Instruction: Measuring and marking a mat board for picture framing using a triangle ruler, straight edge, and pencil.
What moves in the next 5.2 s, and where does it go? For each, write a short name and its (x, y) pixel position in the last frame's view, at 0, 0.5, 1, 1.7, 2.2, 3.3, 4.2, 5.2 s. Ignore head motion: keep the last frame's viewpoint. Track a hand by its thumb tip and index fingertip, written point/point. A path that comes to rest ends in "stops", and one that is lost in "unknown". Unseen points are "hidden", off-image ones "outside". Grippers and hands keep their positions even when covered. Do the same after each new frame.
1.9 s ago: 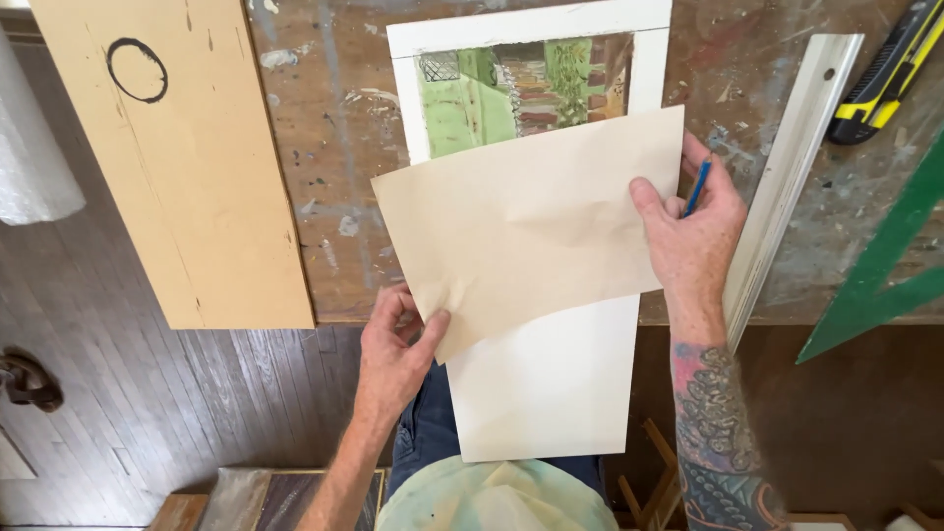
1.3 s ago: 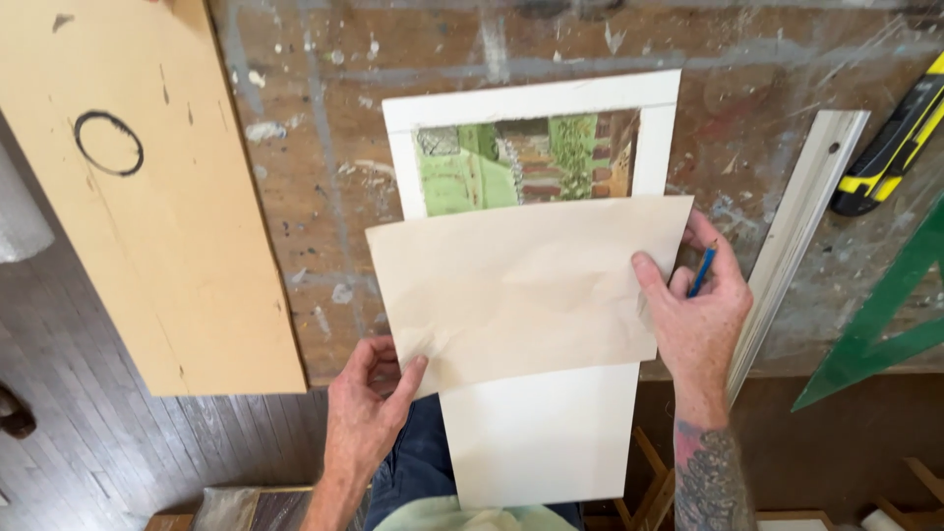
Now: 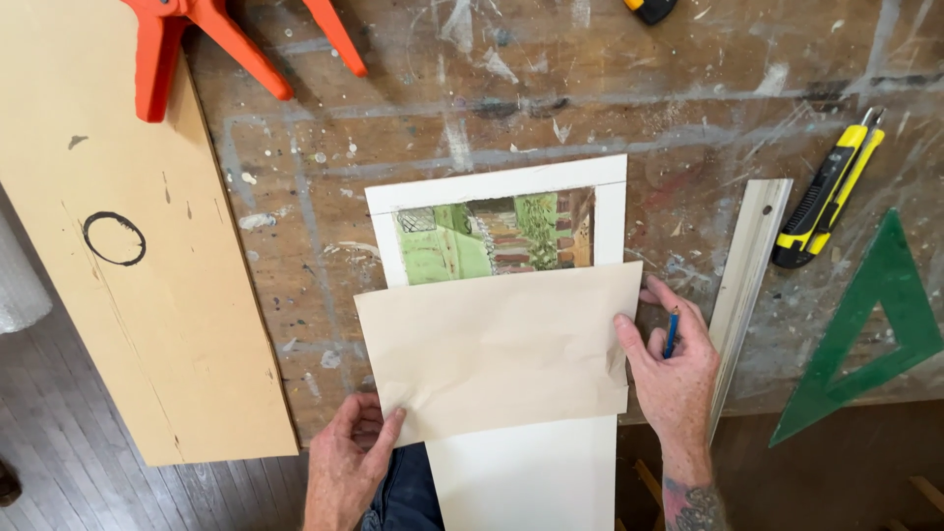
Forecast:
beige paper sheet: (504, 354) (512, 356) (512, 356) (512, 356) (516, 370) (464, 316) (451, 305) (457, 304)
green triangle ruler: (864, 332) (864, 332) (864, 332) (864, 332) (863, 328) (478, 321) (447, 278) (472, 279)
blue pencil: (671, 333) (718, 370) (729, 385) (749, 461) (826, 464) (629, 292) (567, 247) (595, 390)
right hand: (627, 319)/(651, 280) (674, 347)/(688, 318) (688, 361)/(699, 335) (700, 440)/(729, 432) (799, 424)/(801, 438) (602, 310)/(595, 285) (529, 274)/(543, 211) (551, 376)/(571, 351)

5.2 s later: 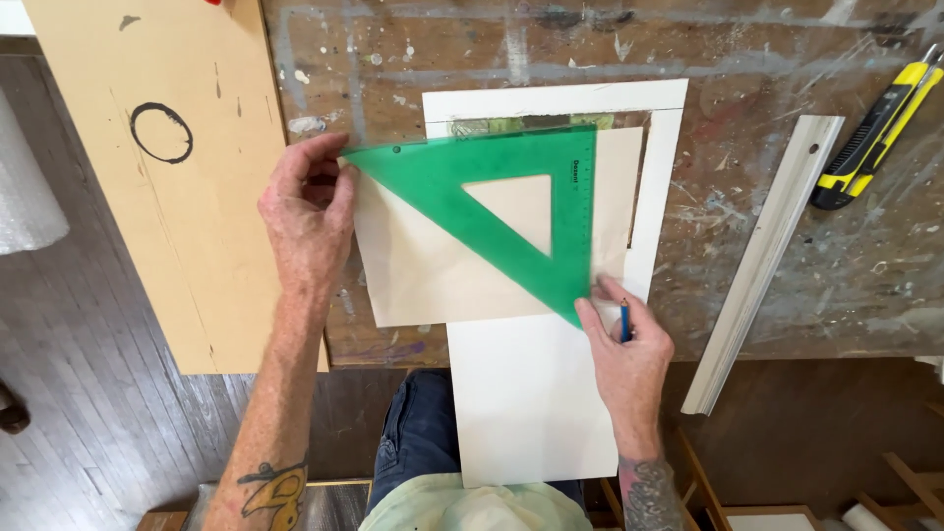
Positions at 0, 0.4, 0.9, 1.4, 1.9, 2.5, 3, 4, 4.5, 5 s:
green triangle ruler: (513, 207) (512, 206) (541, 190) (544, 188) (542, 187) (551, 180) (548, 185) (556, 181) (561, 183) (567, 192)
blue pencil: (624, 322) (625, 241) (638, 238) (641, 240) (638, 240) (640, 239) (640, 239) (643, 236) (643, 236) (767, 312)
left hand: (349, 169)/(339, 135) (448, 213)/(424, 167) (507, 221)/(467, 159) (509, 224)/(467, 163) (508, 221)/(466, 160) (510, 223)/(469, 161) (511, 224)/(468, 162) (510, 220)/(470, 161) (559, 233)/(599, 184) (587, 252)/(607, 181)
right hand: (582, 307)/(602, 285) (569, 232)/(619, 189) (601, 218)/(625, 185) (601, 218)/(623, 185) (603, 218)/(624, 185) (606, 217)/(628, 183) (602, 219)/(626, 184) (609, 215)/(631, 180) (610, 218)/(635, 180) (708, 286)/(752, 264)

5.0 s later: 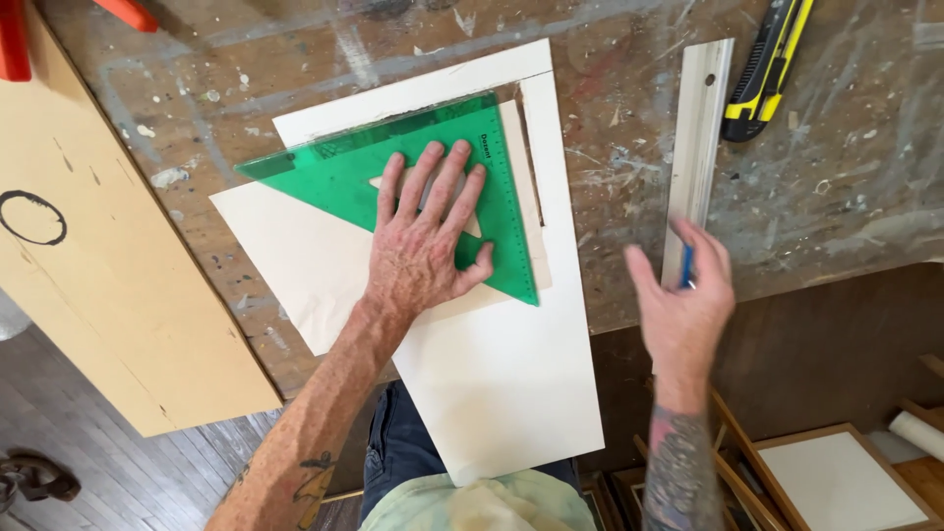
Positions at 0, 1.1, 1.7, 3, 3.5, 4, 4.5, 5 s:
green triangle ruler: (435, 192) (431, 195) (426, 192) (394, 196) (394, 196) (398, 194) stops
metal straight edge: (690, 202) (690, 202) (690, 202) (690, 202) (690, 202) (697, 206) (630, 218) (537, 246)
blue pencil: (686, 267) (701, 347) (721, 352) (499, 206) (501, 208) (694, 352) (656, 381) (592, 382)
left hand: (493, 242)/(488, 167) (498, 230)/(481, 161) (517, 244)/(482, 149) (434, 242)/(396, 159) (434, 240)/(396, 160) (439, 241)/(413, 165) (438, 245)/(443, 158) (485, 237)/(449, 151)
right hand: (624, 251)/(664, 219) (656, 335)/(690, 323) (673, 326)/(698, 317) (454, 207)/(472, 150) (457, 207)/(476, 151) (657, 334)/(683, 323) (629, 366)/(644, 346) (566, 367)/(576, 350)

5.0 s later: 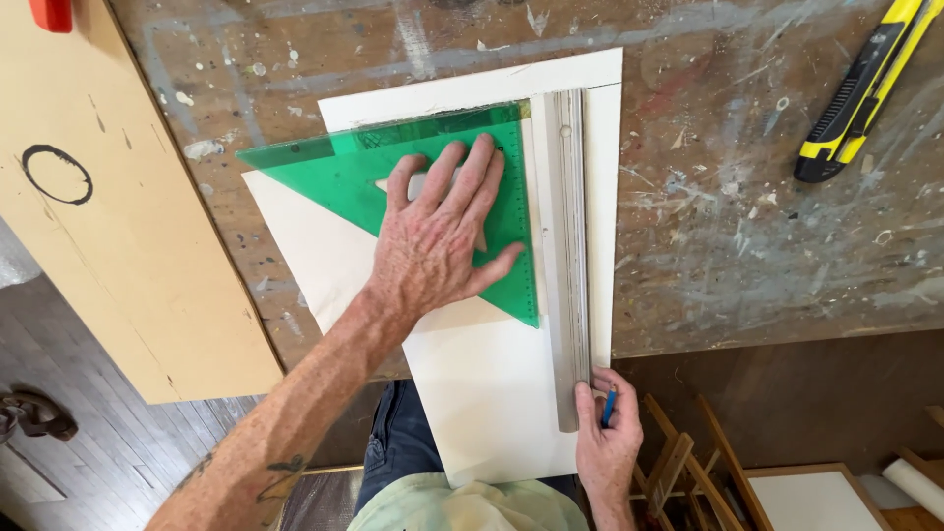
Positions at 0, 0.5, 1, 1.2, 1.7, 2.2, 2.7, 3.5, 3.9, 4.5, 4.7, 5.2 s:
green triangle ruler: (444, 195) (443, 194) (446, 192) (446, 191) (449, 188) (448, 191) (456, 189) (469, 189) (467, 189) (464, 190) (463, 191) (432, 196)
metal straight edge: (566, 258) (550, 214) (551, 207) (549, 206) (550, 203) (556, 204) (558, 199) (563, 196) (562, 195) (560, 197) (560, 195) (644, 217)
blue pencil: (608, 407) (597, 376) (609, 337) (608, 329) (607, 328) (605, 327) (609, 326) (610, 327) (613, 328) (614, 325) (614, 324) (677, 333)
left hand: (521, 250)/(497, 155) (534, 240)/(518, 148) (547, 239)/(525, 146) (548, 240)/(527, 145) (551, 236)/(532, 141) (551, 240)/(536, 145) (560, 238)/(540, 143) (567, 237)/(544, 143) (565, 235)/(542, 144) (565, 236)/(542, 143) (565, 235)/(542, 143) (536, 242)/(506, 150)
right hand: (583, 389)/(595, 372) (566, 355)/(577, 339) (573, 311)/(585, 293) (571, 301)/(581, 287) (573, 299)/(581, 286) (575, 300)/(583, 284) (583, 296)/(592, 279) (583, 295)/(593, 278) (581, 295)/(592, 279) (580, 293)/(591, 280) (578, 295)/(591, 281) (657, 302)/(663, 297)

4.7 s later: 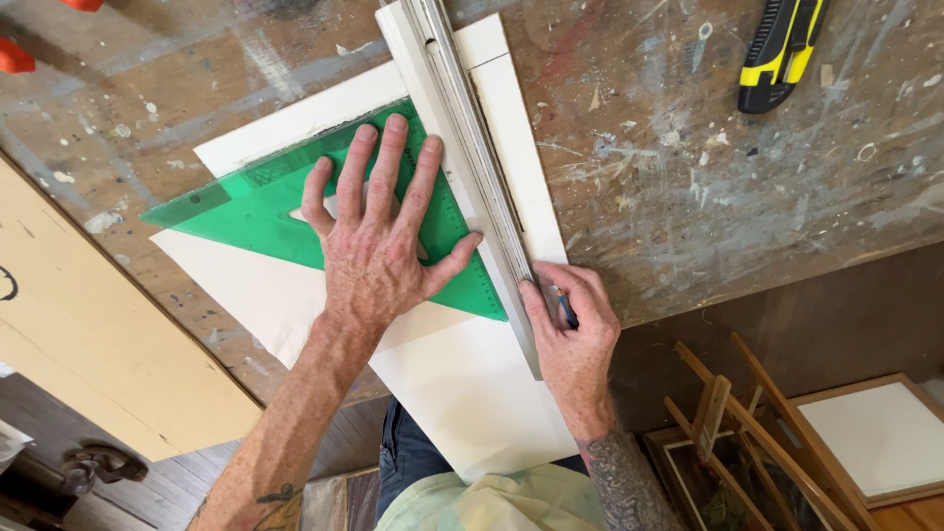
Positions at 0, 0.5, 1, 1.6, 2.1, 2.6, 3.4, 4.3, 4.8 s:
beige paper sheet: (351, 242) (351, 242) (351, 242) (356, 261) (325, 340) (384, 343) (365, 271) (330, 236) (330, 251)
green triangle ruler: (361, 211) (333, 222) (339, 230) (327, 283) (286, 398) (320, 412) (361, 341) (344, 295) (339, 255)
metal straight edge: (481, 187) (586, 187) (637, 189) stops
blue pencil: (568, 311) (645, 303) (602, 322) (542, 369) (527, 394) (550, 351) (567, 323) (544, 300) (515, 301)
left hand: (484, 234)/(437, 140) (455, 247)/(399, 156) (278, 243)/(208, 159) (238, 291)/(222, 260) (187, 383)/(213, 358) (243, 394)/(278, 363) (305, 311)/(315, 238) (283, 271)/(282, 200) (259, 234)/(268, 202)
right hand: (526, 286)/(537, 270) (619, 274)/(625, 267) (549, 304)/(579, 272) (499, 342)/(507, 328) (486, 367)/(488, 364) (508, 341)/(516, 326) (525, 306)/(535, 296) (487, 292)/(512, 267) (469, 292)/(481, 260)

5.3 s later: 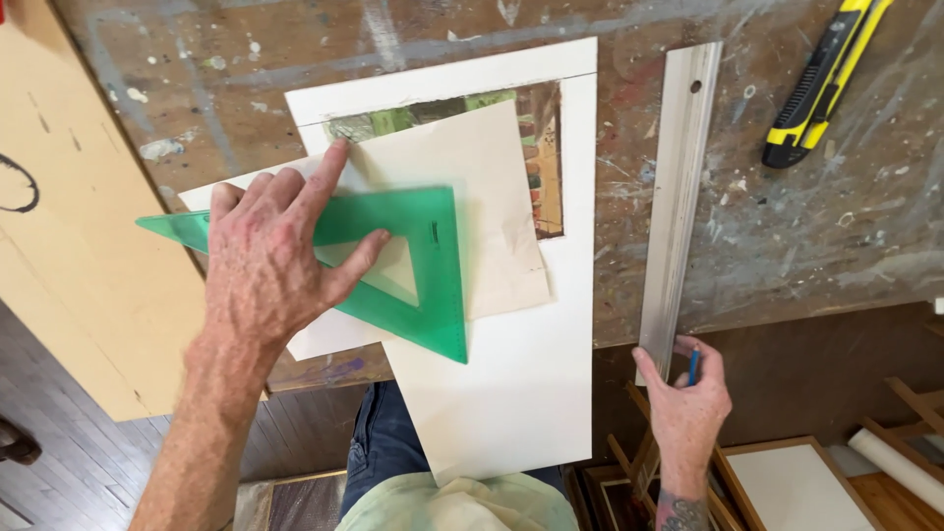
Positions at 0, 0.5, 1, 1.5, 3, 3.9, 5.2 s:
beige paper sheet: (383, 229) (384, 221) (378, 213) (385, 207) stops
green triangle ruler: (369, 258) (403, 293) (381, 269) (383, 268) (391, 268) (405, 277) (427, 276)
metal straight edge: (673, 214) (629, 192) (529, 184) (526, 175) (536, 170) stops
blue pencil: (692, 367) (648, 377) (576, 357) (571, 347) (573, 343) (583, 334) (587, 327)
left hand: (383, 237)/(340, 144) (431, 272)/(395, 164) (435, 266)/(438, 153) (435, 267)/(442, 152) (437, 269)/(447, 150) (464, 262)/(453, 143) (492, 258)/(504, 141)
right hand: (641, 354)/(680, 340) (620, 363)/(631, 339) (551, 343)/(568, 314) (547, 325)/(559, 301) (549, 314)/(562, 295) (554, 301)/(567, 288) (556, 295)/(565, 287)

